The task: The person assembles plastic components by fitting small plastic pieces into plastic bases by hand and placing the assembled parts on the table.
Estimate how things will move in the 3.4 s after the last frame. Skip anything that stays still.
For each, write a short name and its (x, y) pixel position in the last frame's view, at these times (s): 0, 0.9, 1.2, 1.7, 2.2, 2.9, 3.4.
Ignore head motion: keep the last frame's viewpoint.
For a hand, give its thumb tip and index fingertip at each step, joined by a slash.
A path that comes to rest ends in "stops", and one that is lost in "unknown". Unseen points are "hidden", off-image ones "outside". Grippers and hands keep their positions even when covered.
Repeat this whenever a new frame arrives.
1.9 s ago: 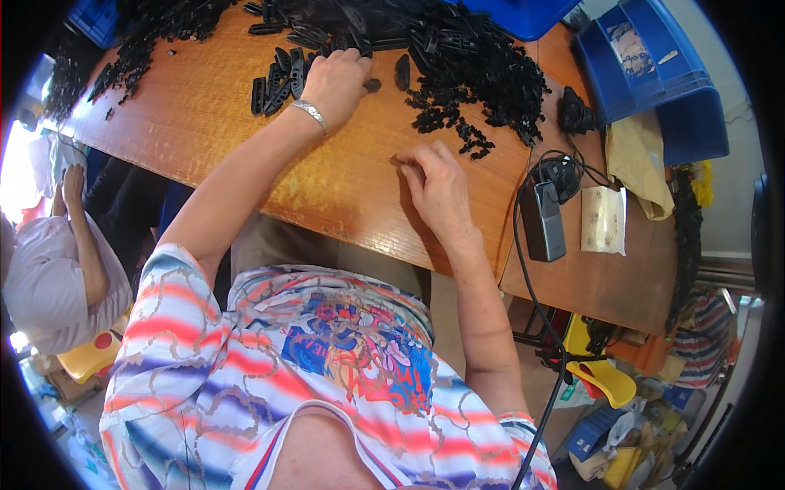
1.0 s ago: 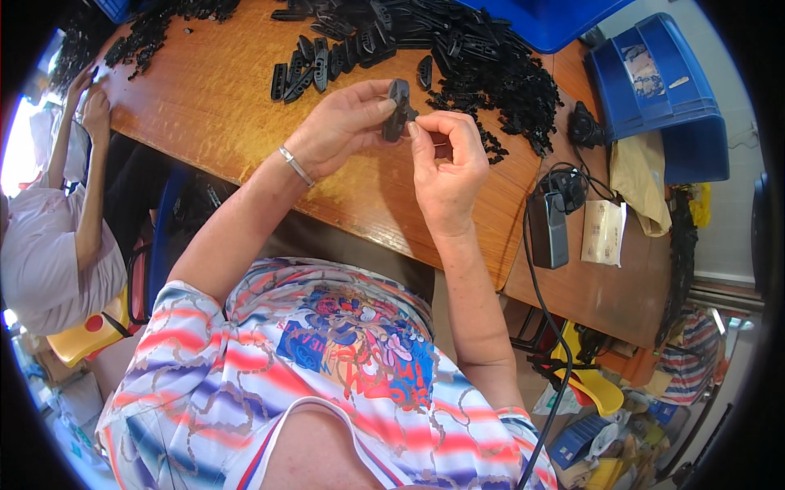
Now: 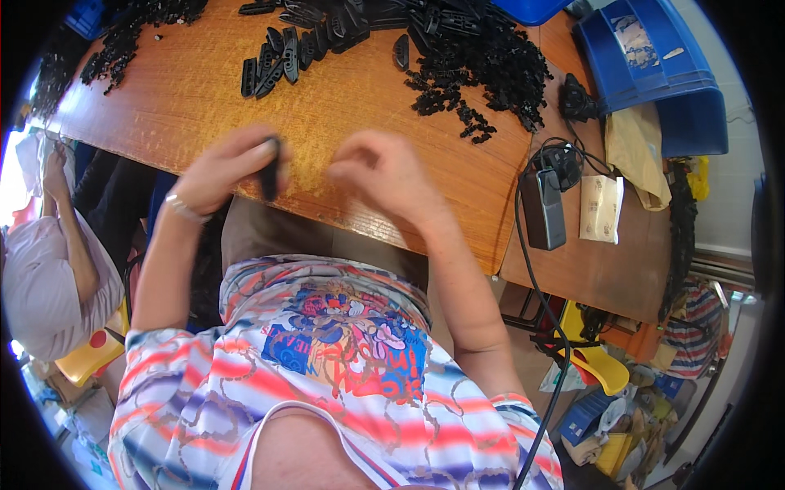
black oblong plastic base: (249, 77) (247, 81) (244, 77) (320, 102) (317, 105) (309, 138) (316, 143)
small black plastic insert: hidden (397, 117) (353, 119) (337, 105) (335, 110) hidden hidden
left hand: (273, 159)/(286, 157) (255, 86)/(245, 72) (247, 88)/(245, 67) (315, 105)/(326, 76) (307, 93)/(327, 82) (318, 99)/(337, 122) (319, 153)/(326, 131)
right hand: (330, 180)/(344, 172) (400, 127)/(409, 123) (355, 130)/(356, 119) (343, 119)/(352, 111) (342, 127)/(351, 119) (337, 143)/(335, 138) (332, 155)/(344, 138)

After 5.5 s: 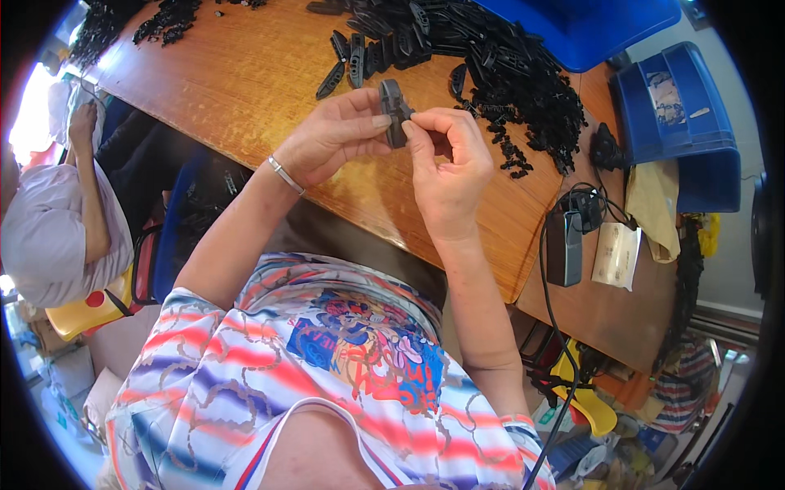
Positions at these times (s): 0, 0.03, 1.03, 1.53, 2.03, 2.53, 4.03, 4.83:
black oblong plastic base: (394, 113) (393, 113) (379, 139) (384, 146) (271, 196) hidden hidden hidden
black oblong plastic base: (330, 81) (330, 81) (330, 81) (330, 81) (330, 81) (331, 78) (376, 112) (373, 116)
small black plastic insert: hidden hidden hidden hidden (443, 128) (436, 132) (386, 117) hidden
left hand: (384, 119)/(398, 101) (384, 118)/(398, 101) (386, 111)/(397, 128) (384, 152)/(392, 138) (262, 201)/(270, 192) (327, 90)/(317, 77) (374, 122)/(379, 97) (378, 130)/(379, 97)
right hand: (408, 128)/(418, 123) (409, 130)/(418, 124) (402, 149)/(407, 145) (395, 161)/(409, 147) (354, 194)/(361, 180) (443, 136)/(441, 130) (393, 127)/(401, 122) (383, 135)/(395, 129)

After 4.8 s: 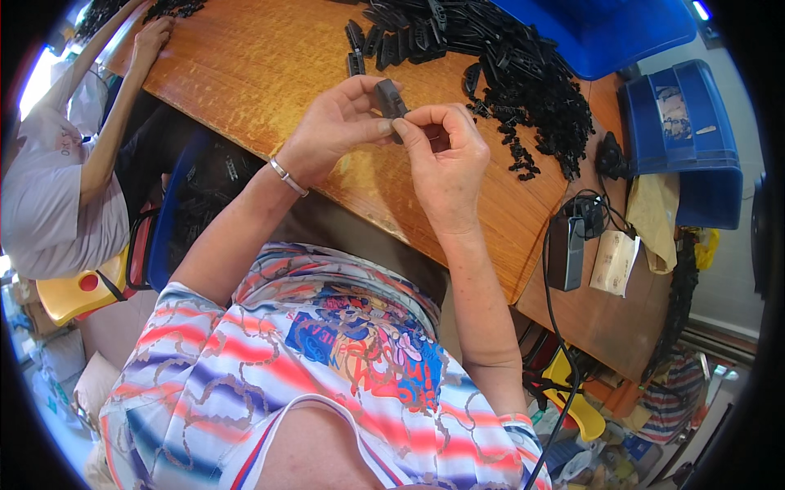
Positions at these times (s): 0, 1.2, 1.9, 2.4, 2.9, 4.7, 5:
black oblong plastic base: (391, 108) (392, 109) (344, 109) (346, 113) (347, 117) (343, 151) hidden
black oblong plastic base: (356, 65) (356, 65) (356, 65) (354, 74) (388, 89) (387, 141) (396, 139)
small black plastic insert: hidden hidden hidden (438, 148) (415, 114) (398, 141) hidden
left hand: (392, 122)/(394, 90) (390, 126)/(396, 101) (336, 85)/(352, 101) (347, 78)/(358, 61) (384, 85)/(394, 92) (397, 121)/(392, 132) (384, 153)/(389, 136)
right hand: (397, 127)/(409, 123) (392, 134)/(405, 130) (433, 143)/(443, 140) (441, 155)/(448, 151) (418, 128)/(425, 122) (412, 149)/(415, 151) (392, 154)/(409, 144)

